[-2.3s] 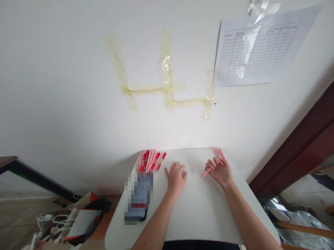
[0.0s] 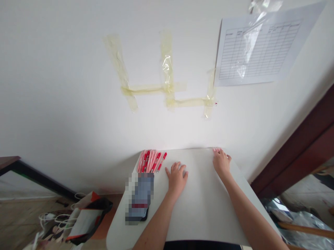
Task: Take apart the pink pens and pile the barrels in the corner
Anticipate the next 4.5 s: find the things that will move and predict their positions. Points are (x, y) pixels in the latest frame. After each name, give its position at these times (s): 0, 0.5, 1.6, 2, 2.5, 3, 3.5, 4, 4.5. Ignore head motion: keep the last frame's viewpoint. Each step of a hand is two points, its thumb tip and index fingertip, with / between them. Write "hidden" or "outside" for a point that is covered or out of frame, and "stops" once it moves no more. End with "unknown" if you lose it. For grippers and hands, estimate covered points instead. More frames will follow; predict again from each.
pink pen with red grip: (162, 162) (162, 162) (165, 159) (170, 162) (178, 163) (189, 168) stops
left hand: (185, 173)/(186, 167) (185, 173)/(186, 167) (173, 167)/(169, 164) (167, 167)/(167, 166) (174, 167)/(175, 165) (186, 170)/(187, 168) (182, 168)/(183, 166) (180, 168)/(182, 168) (179, 168)/(182, 170)
right hand: (218, 156)/(214, 150) (216, 155)/(213, 151) (201, 167)/(196, 163) (201, 167)/(196, 163) (200, 167)/(197, 161) (199, 167)/(197, 167) (203, 165)/(200, 165) stops

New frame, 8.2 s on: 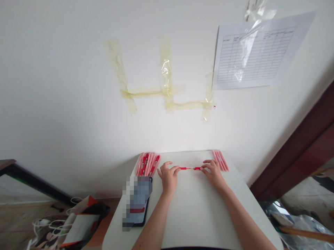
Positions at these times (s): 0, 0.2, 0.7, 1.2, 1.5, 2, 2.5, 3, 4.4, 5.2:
pink pen with red grip: (185, 169) (186, 168) (185, 168) (182, 167) (180, 166) (178, 168) (178, 169) (181, 170) (184, 172) (184, 172)
red pen cap: (197, 169) (198, 167) (198, 167) (201, 165) (203, 163) (201, 165) (200, 166) (197, 169) (199, 166) (202, 164)
left hand: (178, 170)/(180, 168) (177, 170)/(179, 168) (177, 170)/(179, 168) (176, 169)/(178, 168) (174, 168)/(176, 167) (174, 172)/(175, 171) (176, 172)/(176, 169) (187, 177)/(188, 174) stops
right hand: (201, 168)/(201, 169) (201, 169)/(201, 166) (202, 168)/(201, 167) (205, 165)/(204, 164) (208, 163)/(207, 162) (206, 165)/(205, 163) (205, 166)/(204, 165) (202, 168)/(200, 166) (204, 165)/(201, 163) (207, 163)/(205, 161)

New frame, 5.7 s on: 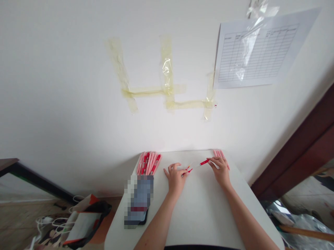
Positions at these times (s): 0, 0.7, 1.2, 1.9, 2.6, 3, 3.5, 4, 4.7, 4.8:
red pen cap: (204, 162) (205, 166) (201, 171) (204, 164) stops
right hand: (209, 162)/(207, 159) (207, 163)/(206, 163) (202, 167)/(203, 167) (205, 166)/(208, 169) (197, 171)/(194, 168) (197, 171)/(196, 170) (206, 166)/(203, 166) (205, 167)/(205, 169) (202, 168)/(204, 168) (203, 169)/(204, 168)

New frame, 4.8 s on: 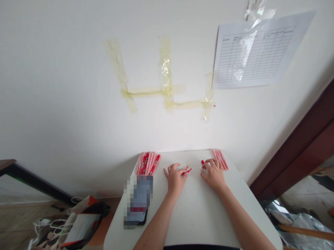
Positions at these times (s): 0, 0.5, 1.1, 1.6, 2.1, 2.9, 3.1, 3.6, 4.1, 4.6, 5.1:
small red pen piece: hidden hidden hidden (191, 173) (194, 169) (199, 173) (198, 170) stops
right hand: (202, 169)/(203, 168) (203, 168)/(203, 169) (202, 166)/(203, 167) (195, 171)/(194, 171) (198, 169)/(197, 169) (200, 167)/(201, 169) (198, 166)/(200, 168) (201, 169)/(204, 171) (199, 169)/(201, 171) (201, 168)/(200, 166) (201, 167)/(200, 167)

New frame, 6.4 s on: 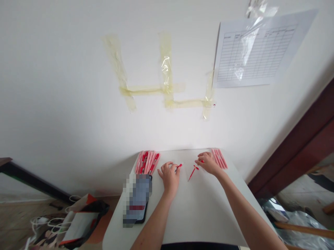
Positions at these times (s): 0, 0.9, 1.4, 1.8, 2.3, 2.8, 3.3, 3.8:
pink pen with red grip: (178, 167) (179, 168) (181, 168) (186, 170) (194, 165) (189, 168) (188, 168) (182, 165)
left hand: (178, 168)/(179, 167) (179, 169)/(179, 168) (181, 169)/(181, 168) (185, 171)/(186, 170) (183, 170)/(183, 168) (184, 168)/(185, 166) (183, 167)/(183, 166) (179, 168)/(180, 166)
right hand: (195, 160)/(198, 165) (189, 158)/(192, 158) (192, 164)/(191, 162) (191, 170)/(188, 168) (198, 164)/(196, 164) (194, 169)/(192, 168) (195, 170)/(192, 168) (197, 168)/(195, 167)

